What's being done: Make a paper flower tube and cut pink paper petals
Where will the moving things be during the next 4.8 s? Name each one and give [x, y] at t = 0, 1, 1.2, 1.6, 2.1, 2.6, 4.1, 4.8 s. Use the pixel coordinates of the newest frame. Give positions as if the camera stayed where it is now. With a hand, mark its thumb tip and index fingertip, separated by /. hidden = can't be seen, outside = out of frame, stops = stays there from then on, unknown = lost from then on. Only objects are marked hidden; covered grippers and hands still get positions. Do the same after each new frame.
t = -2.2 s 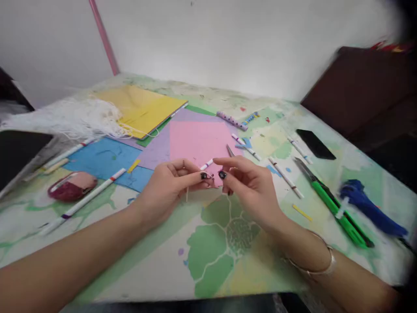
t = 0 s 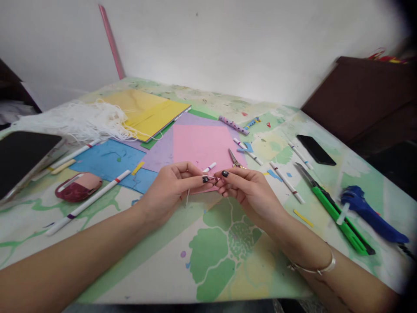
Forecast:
small folded pink paper strip: [213, 181] [213, 182] [213, 183] [213, 185] [214, 186] [215, 181] [202, 176] [212, 184]
left hand: [213, 178]/[207, 178] [215, 180]/[209, 181] [217, 182]/[209, 183] [216, 182]/[209, 184] [216, 184]/[207, 186] [214, 178]/[206, 178] [207, 171]/[197, 172] [216, 182]/[208, 184]
right hand: [223, 174]/[218, 176] [218, 179]/[217, 181] [216, 180]/[217, 182] [214, 182]/[219, 185] [216, 183]/[220, 185] [226, 175]/[227, 176] [221, 188]/[216, 190] [218, 181]/[215, 184]

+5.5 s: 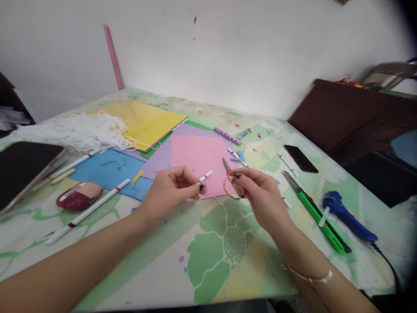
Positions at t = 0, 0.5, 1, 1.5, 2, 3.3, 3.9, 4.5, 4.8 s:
blue hot glue gun: [344, 213] [341, 211] [342, 212] [339, 208] hidden [246, 221] stops
right hand: [236, 179]/[229, 177] [347, 231]/[346, 222] [342, 224]/[351, 218] [339, 218]/[349, 213] unknown

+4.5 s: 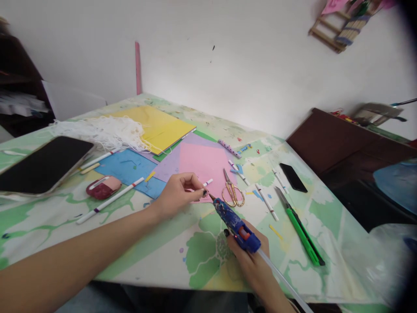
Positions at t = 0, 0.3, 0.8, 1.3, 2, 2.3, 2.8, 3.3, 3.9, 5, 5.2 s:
blue hot glue gun: [237, 225] [238, 226] [237, 227] [315, 214] [319, 232] stops
right hand: [230, 234]/[234, 242] [231, 234]/[235, 243] [231, 235]/[233, 243] [302, 221]/[309, 221] [225, 201]/[222, 196] [214, 193]/[211, 190] [214, 193]/[211, 195] [221, 190]/[222, 192] [212, 198]/[212, 200] [212, 199]/[208, 200] [212, 199]/[208, 201]

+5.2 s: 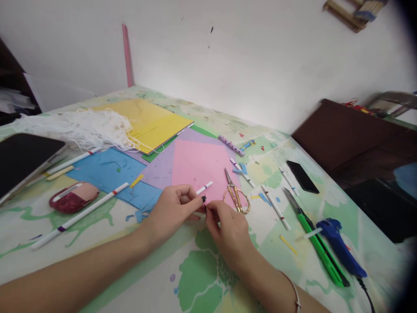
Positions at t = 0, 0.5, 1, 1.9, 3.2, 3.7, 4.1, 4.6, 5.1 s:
left hand: [208, 199]/[201, 206] [209, 200]/[200, 207] [209, 203]/[201, 209] [210, 198]/[201, 203] [213, 204]/[201, 206] [210, 200]/[201, 203] [211, 202]/[203, 205] [209, 206]/[205, 211] [207, 210]/[206, 216]
right hand: [211, 209]/[206, 211] [212, 210]/[205, 212] [213, 211]/[206, 214] [223, 205]/[221, 202] [213, 210]/[210, 206] [212, 210]/[211, 209] [217, 207]/[215, 204] [216, 210]/[214, 211] [215, 212]/[215, 211]

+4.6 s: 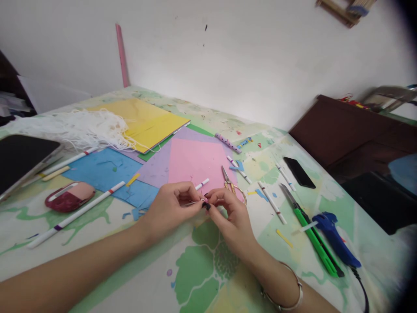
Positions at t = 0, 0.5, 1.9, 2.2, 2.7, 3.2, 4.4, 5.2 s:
left hand: [205, 202]/[200, 207] [202, 205]/[201, 212] [208, 200]/[199, 196] [207, 195]/[196, 191] [207, 197]/[198, 190] [206, 198]/[201, 193] stops
right hand: [211, 206]/[209, 206] [211, 207]/[210, 206] [210, 205]/[213, 205] [207, 209]/[210, 204] [203, 206]/[208, 202] [205, 202]/[208, 201] [210, 209]/[201, 208] [323, 228]/[322, 220]

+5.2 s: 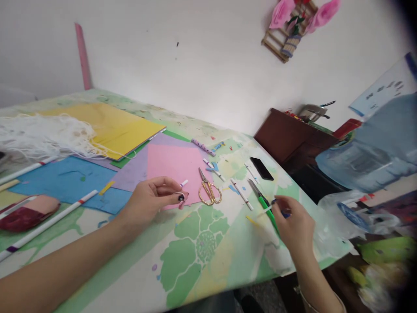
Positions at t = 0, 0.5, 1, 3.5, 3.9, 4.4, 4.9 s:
small folded pink paper strip: [183, 199] [186, 202] [187, 203] stops
blue hot glue gun: [284, 210] [285, 208] hidden [224, 232] [224, 233] stops
right hand: [275, 205]/[275, 200] [283, 212]/[289, 211] unknown

